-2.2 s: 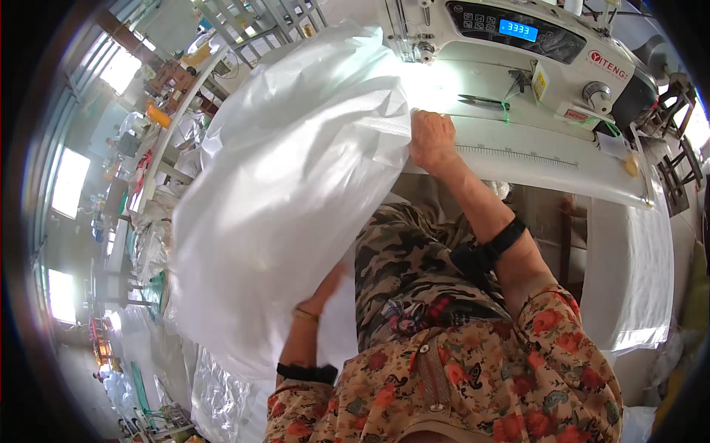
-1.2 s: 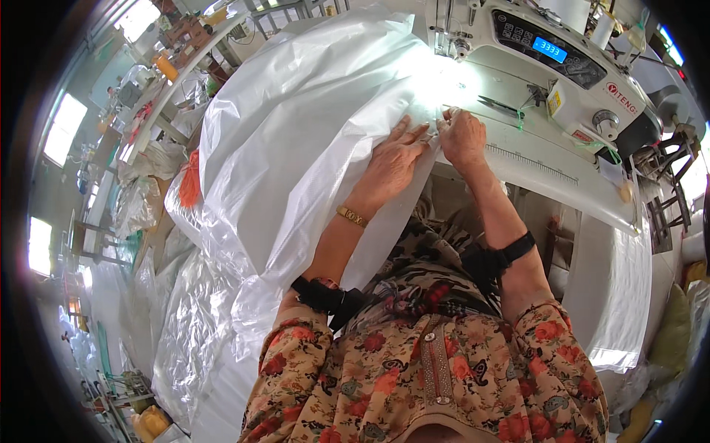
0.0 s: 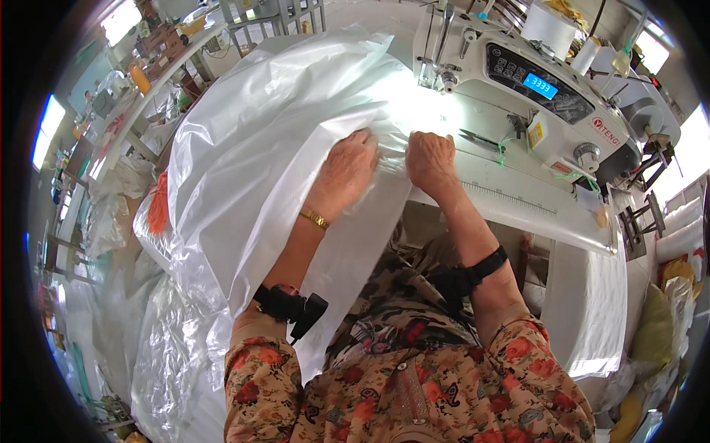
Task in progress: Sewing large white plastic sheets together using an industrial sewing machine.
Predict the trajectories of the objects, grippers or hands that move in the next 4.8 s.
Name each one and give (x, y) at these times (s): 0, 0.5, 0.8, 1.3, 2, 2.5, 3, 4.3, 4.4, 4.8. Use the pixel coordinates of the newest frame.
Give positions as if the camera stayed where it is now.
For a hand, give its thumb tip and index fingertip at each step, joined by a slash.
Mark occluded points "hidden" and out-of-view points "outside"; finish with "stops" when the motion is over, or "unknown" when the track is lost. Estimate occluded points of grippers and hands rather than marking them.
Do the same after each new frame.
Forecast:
large white plastic sheet: (283, 161) (279, 169) (277, 164) (281, 163) (281, 167) (279, 173) (283, 182) (287, 179) (287, 178) (290, 159)
left hand: (375, 154)/(372, 142) (375, 128)/(374, 120) (391, 142)/(404, 130) (393, 138)/(402, 131) (408, 130)/(403, 139) (411, 133)/(408, 134) (412, 142)/(404, 138) (411, 168)/(408, 165) (413, 171)/(410, 170) (415, 172)/(410, 172)
right hand: (415, 153)/(414, 153) (414, 127)/(421, 127) (413, 166)/(420, 165) (412, 166)/(421, 161) (412, 157)/(415, 161) (408, 154)/(413, 157) (427, 142)/(419, 135) (414, 138)/(406, 130) (413, 140)/(409, 130) (415, 144)/(415, 137)

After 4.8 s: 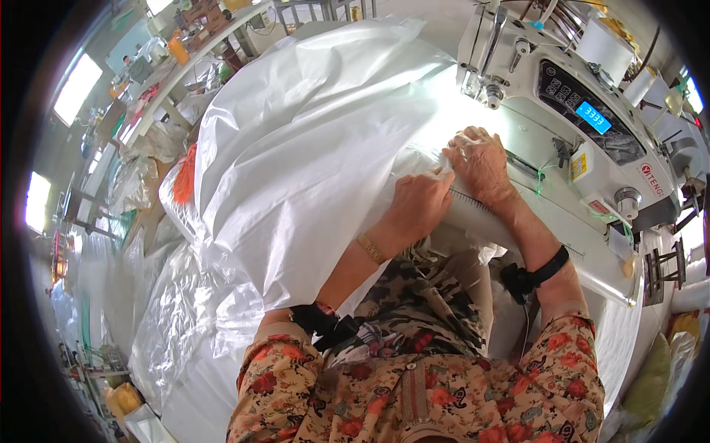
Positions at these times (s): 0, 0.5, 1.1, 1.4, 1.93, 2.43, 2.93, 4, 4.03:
large white plastic sheet: (316, 155) (317, 150) (317, 140) (315, 142) (309, 149) (328, 184) (343, 163) (321, 202) (322, 205)
left hand: (446, 188)/(440, 187) (448, 156)/(450, 148) (447, 135)/(437, 124) (450, 128)/(440, 116) (449, 139)/(438, 114) (235, 148)/(254, 131) (279, 65)/(261, 48) (207, 200)/(191, 179) (211, 194)/(192, 166)
right hand: (451, 156)/(452, 147) (457, 149)/(456, 136) (457, 143)/(456, 134) (455, 142)/(456, 133) (458, 144)/(455, 132) (459, 150)/(460, 131) (460, 152)/(460, 131) (457, 171)/(455, 158) (447, 189)/(444, 173)

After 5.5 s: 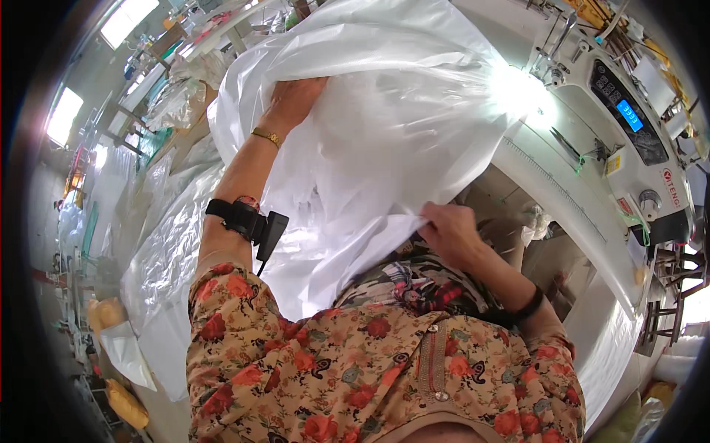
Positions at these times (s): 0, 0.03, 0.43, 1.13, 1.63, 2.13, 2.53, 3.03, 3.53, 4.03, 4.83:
large white plastic sheet: (361, 144) (359, 145) (381, 172) (384, 123) (353, 125) (386, 113) (314, 100) (372, 120) (381, 108) (433, 116) (419, 126)
left hand: (308, 84)/(328, 65) (307, 85)/(327, 66) (362, 159)/(378, 146) (444, 169)/(445, 138) (268, 172)/(261, 159) (294, 175)/(289, 165) (264, 117)/(262, 109) (362, 176)/(366, 170) (409, 142)/(406, 138) (436, 69)/(420, 92) (419, 74)/(418, 88)
right hand: (427, 231)/(429, 226) (437, 238)/(440, 230) (440, 266)/(444, 253) (443, 273)/(454, 260) (459, 259)/(465, 241) (475, 243)/(488, 239) (431, 257)/(430, 245) (458, 277)/(451, 264) (443, 219)/(442, 215) (515, 109)/(504, 110) (521, 124)/(516, 125)

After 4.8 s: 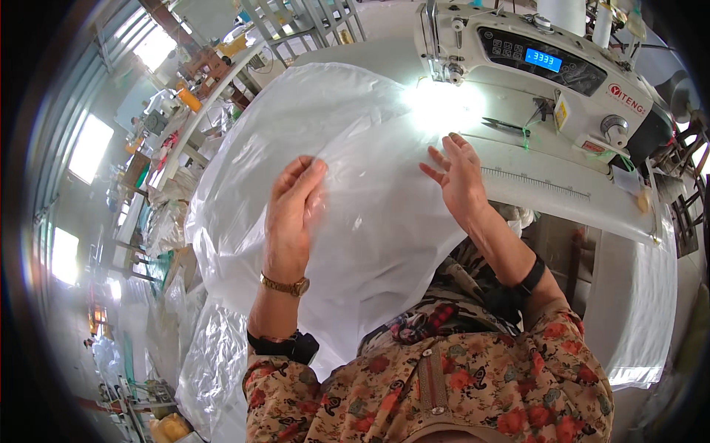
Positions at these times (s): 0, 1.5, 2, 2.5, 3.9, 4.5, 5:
large white plastic sheet: (338, 205) (327, 201) (302, 210) (301, 211) (343, 188) (338, 196) (337, 184)
left hand: (316, 161)/(323, 172) (362, 235)/(358, 231) (360, 181)/(360, 165) (346, 186)/(345, 185) (453, 202)/(450, 206) (415, 212)/(408, 216) (401, 208)/(391, 212)
right hand: (443, 139)/(446, 137) (472, 250)/(470, 258) (428, 164)/(425, 144) (426, 168)/(427, 144) (439, 185)/(435, 171) (446, 236)/(440, 222) (436, 240)/(434, 232)

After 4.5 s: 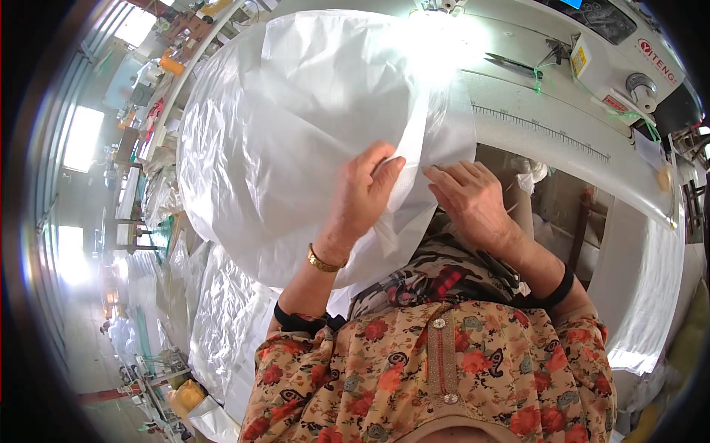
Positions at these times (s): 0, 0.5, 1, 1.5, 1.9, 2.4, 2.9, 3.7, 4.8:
large white plastic sheet: (311, 144) (310, 130) (321, 134) (328, 132) (322, 136) (321, 140) (314, 145) (304, 142) (285, 129)
left hand: (401, 159)/(394, 164) (385, 155)/(372, 160) (403, 166)/(395, 175) (394, 153)/(394, 170) (408, 160)/(388, 176) (410, 161)/(389, 175) (415, 161)/(399, 173) (411, 159)/(398, 172) (361, 171)/(367, 166)
right hand: (440, 188)/(433, 171) (430, 191)/(428, 182) (408, 202)/(416, 192) (395, 213)/(388, 205) (465, 178)/(476, 171) (440, 195)/(444, 204) (443, 172)/(449, 180) (426, 193)/(422, 191) (319, 196)/(322, 188)

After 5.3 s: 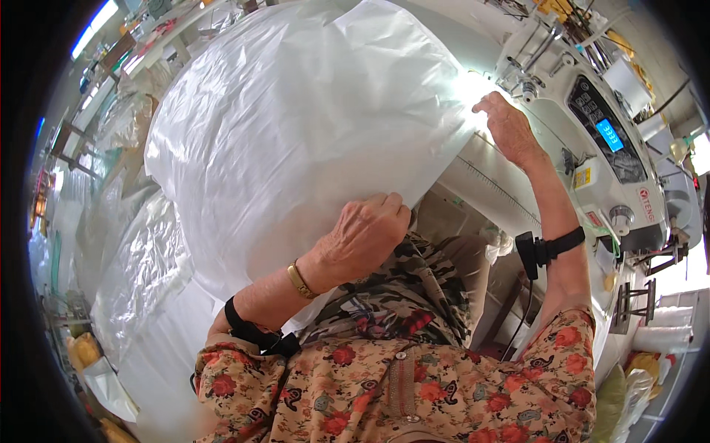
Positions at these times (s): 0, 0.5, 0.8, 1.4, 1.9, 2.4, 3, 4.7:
large white plastic sheet: (311, 138) (312, 153) (311, 157) (309, 161) (317, 161) (310, 155) (307, 154) (317, 145)
left hand: (388, 226)/(392, 217) (397, 233)/(414, 205) (397, 234)/(415, 208) (394, 234)/(413, 205) (430, 255)/(451, 239) (430, 249)/(440, 242) (431, 252)/(443, 244) (425, 251)/(434, 240)
right hand: (491, 115)/(478, 111) (487, 117)/(484, 113) (486, 117)/(483, 112) (481, 109)/(483, 109) (495, 118)/(501, 121) (490, 116)/(497, 119) (487, 120)/(494, 124) (483, 133)/(477, 137)

